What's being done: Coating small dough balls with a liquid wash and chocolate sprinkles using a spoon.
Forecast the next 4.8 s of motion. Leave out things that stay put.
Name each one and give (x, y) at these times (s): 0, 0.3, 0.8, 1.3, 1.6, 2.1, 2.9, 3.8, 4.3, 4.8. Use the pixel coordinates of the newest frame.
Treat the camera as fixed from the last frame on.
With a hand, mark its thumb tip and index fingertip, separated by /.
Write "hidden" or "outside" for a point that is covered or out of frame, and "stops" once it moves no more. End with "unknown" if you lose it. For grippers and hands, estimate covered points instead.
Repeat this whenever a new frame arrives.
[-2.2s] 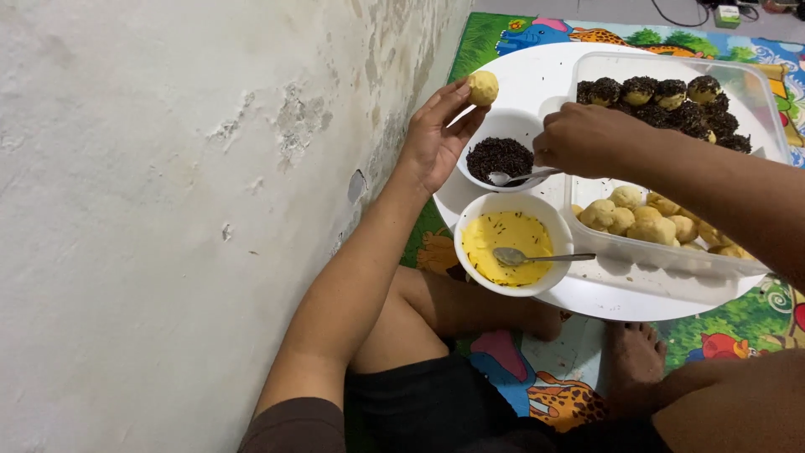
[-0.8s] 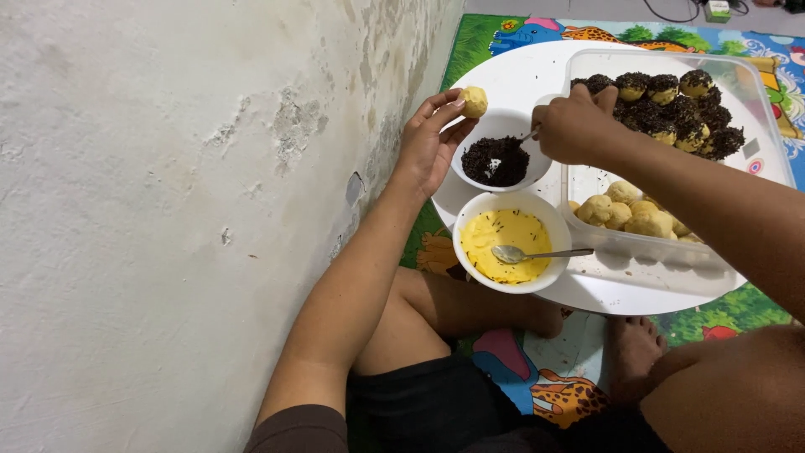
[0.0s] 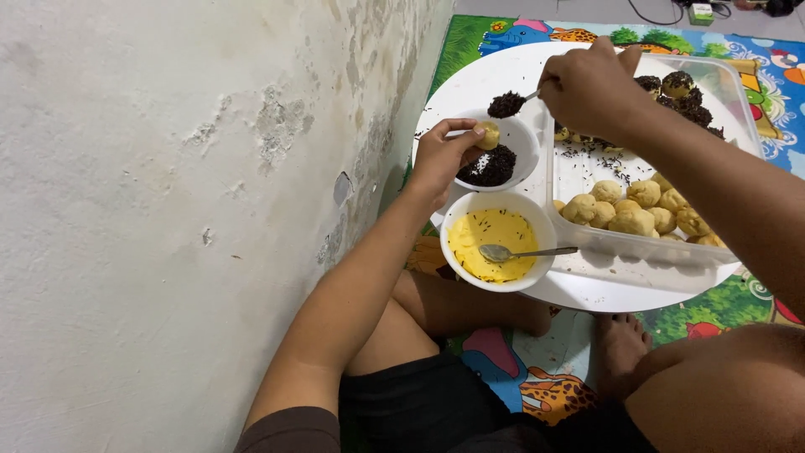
yellow dough ball: (487, 135) (486, 132) (483, 127) (483, 127) (484, 131) (485, 127) (482, 111) (477, 111) (477, 114) (479, 120)
metal spoon: (526, 98) (522, 99) (518, 91) (525, 91) (513, 109) (521, 109) (527, 104) (520, 137) (501, 162) (541, 114)
left hand: (480, 132)/(479, 126) (475, 127)/(477, 125) (470, 124)/(472, 122) (471, 125)/(472, 121) (475, 125)/(473, 121) (473, 127)/(474, 116) (468, 119)/(468, 103) (474, 130)/(462, 101) (474, 137)/(466, 104) (475, 142)/(471, 108)
right hand: (552, 83)/(547, 98) (547, 86)/(544, 98) (549, 81)/(541, 89) (552, 86)/(548, 93) (540, 98)/(546, 111) (553, 103)/(546, 122) (555, 97)/(548, 113) (539, 122)/(546, 121) (511, 148)/(520, 158) (568, 100)/(575, 112)

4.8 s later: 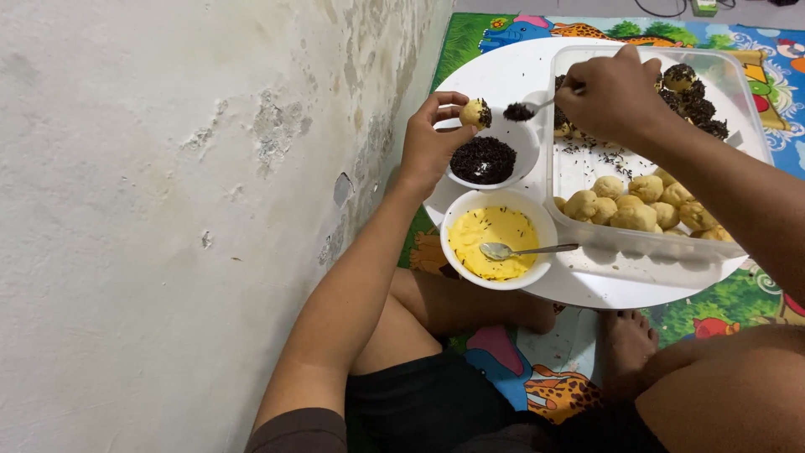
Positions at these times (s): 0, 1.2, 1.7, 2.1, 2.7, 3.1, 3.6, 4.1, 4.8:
metal spoon: (538, 107) (524, 80) (520, 103) (521, 106) (527, 104) (519, 98) (521, 97) (520, 95) (510, 92)
left hand: (472, 137)/(467, 103) (479, 139)/(472, 114) (478, 138)/(473, 112) (480, 143)/(476, 113) (480, 134)/(475, 103) (481, 129)/(471, 104) (460, 114)/(462, 100) (457, 108)/(467, 105) (454, 107)/(455, 94)
right hand: (566, 92)/(573, 104) (548, 74)/(551, 82) (550, 96)/(542, 109) (551, 97)/(546, 120) (556, 96)/(551, 122) (555, 93)/(546, 109) (555, 94)/(543, 111) (551, 90)/(545, 103) (538, 89)/(537, 107)

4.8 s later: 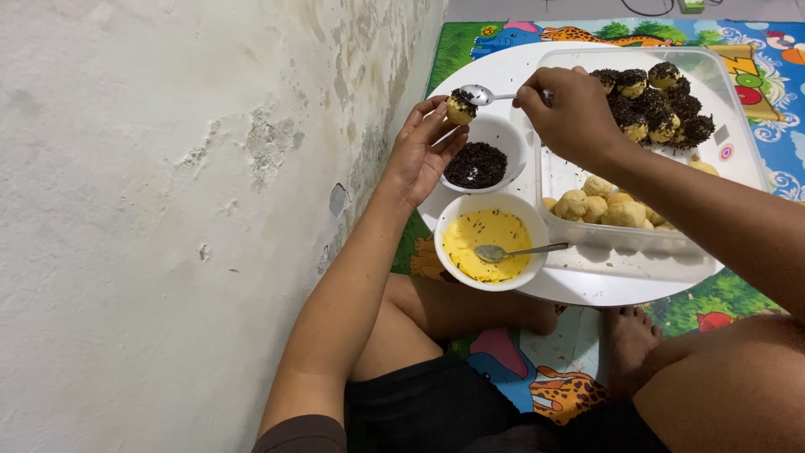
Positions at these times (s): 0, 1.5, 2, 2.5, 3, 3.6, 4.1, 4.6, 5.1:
metal spoon: (496, 97) (488, 168) (511, 132) (516, 87) (493, 96) (490, 82) (496, 99) (491, 105) (490, 98)
left hand: (441, 113)/(442, 100) (439, 115)/(444, 98) (434, 114)/(442, 99) (439, 113)/(446, 105) (449, 117)/(459, 119) (447, 117)/(458, 123) (446, 118)/(456, 119) (447, 120)/(449, 118) (447, 122)/(448, 119)
right hand: (522, 93)/(523, 110) (504, 154)/(515, 165) (533, 117)/(538, 131) (545, 78)/(551, 91) (519, 92)/(523, 100) (517, 78)/(520, 83) (523, 94)/(523, 103) (521, 101)/(523, 105) (518, 93)/(519, 100)

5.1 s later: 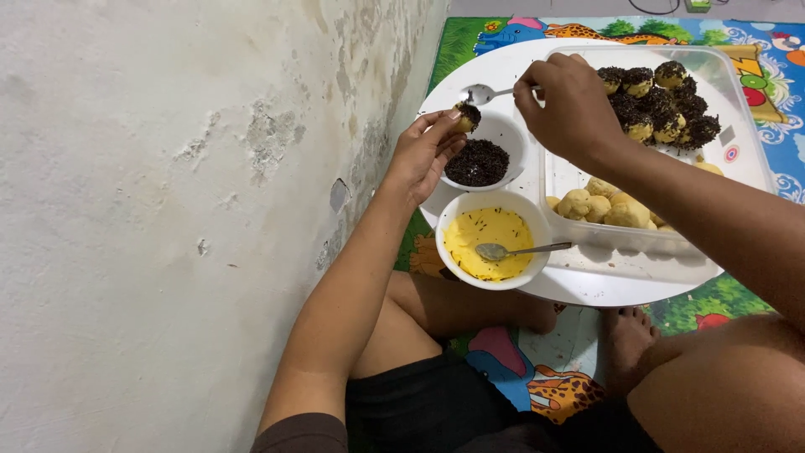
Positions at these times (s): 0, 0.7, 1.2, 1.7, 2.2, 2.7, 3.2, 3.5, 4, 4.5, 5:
yellow dough ball: (465, 118) (468, 121) (466, 114) (458, 104) (457, 99) (462, 97) (462, 100) (463, 101) (455, 97) (451, 89) (457, 91)
left hand: (451, 117)/(452, 114) (458, 122)/(455, 113) (456, 119)/(454, 108) (441, 105)/(445, 107) (436, 107)/(444, 101) (446, 109)/(451, 100) (447, 111)/(449, 103) (448, 112)/(450, 103) (440, 108)/(445, 101) (434, 107)/(441, 97) (441, 109)/(448, 94)
right hand: (523, 88)/(525, 95) (530, 98)/(522, 117) (531, 93)/(522, 114) (519, 105)/(510, 119) (527, 94)/(515, 110) (524, 84)/(514, 99) (533, 85)/(523, 102) (521, 94)/(511, 112) (528, 92)/(523, 104) (530, 86)/(519, 101) (533, 90)/(520, 116)

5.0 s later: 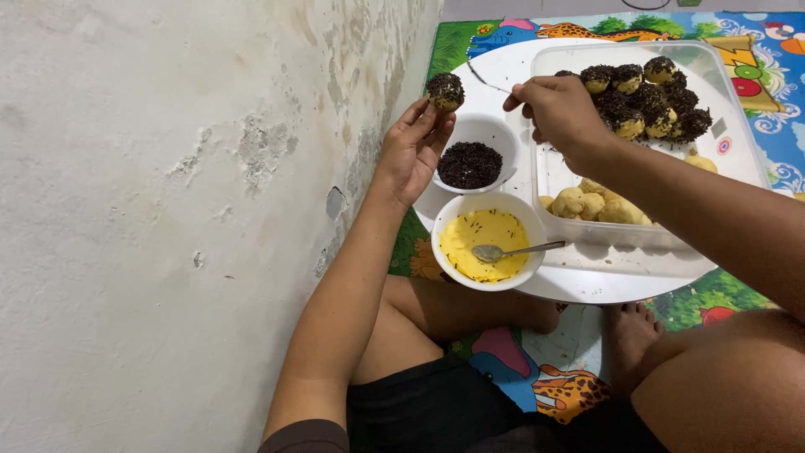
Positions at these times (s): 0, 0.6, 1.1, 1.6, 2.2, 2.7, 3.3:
yellow dough ball: (444, 92) (445, 91) (451, 92) (448, 99) (445, 108) (439, 107) (450, 114)
metal spoon: (491, 86) (480, 98) (486, 95) (484, 96) (487, 160) (491, 148) (488, 91)
left hand: (429, 111)/(436, 96) (431, 112)/(431, 93) (438, 114)/(435, 86) (430, 109)/(427, 91) (433, 113)/(432, 100) (425, 111)/(425, 100) (431, 113)/(444, 112)
right hand: (519, 89)/(507, 115) (509, 103)/(497, 128) (511, 98)/(506, 119) (510, 98)/(505, 116) (508, 142)/(509, 140) (506, 131)/(522, 146) (515, 83)/(517, 95)

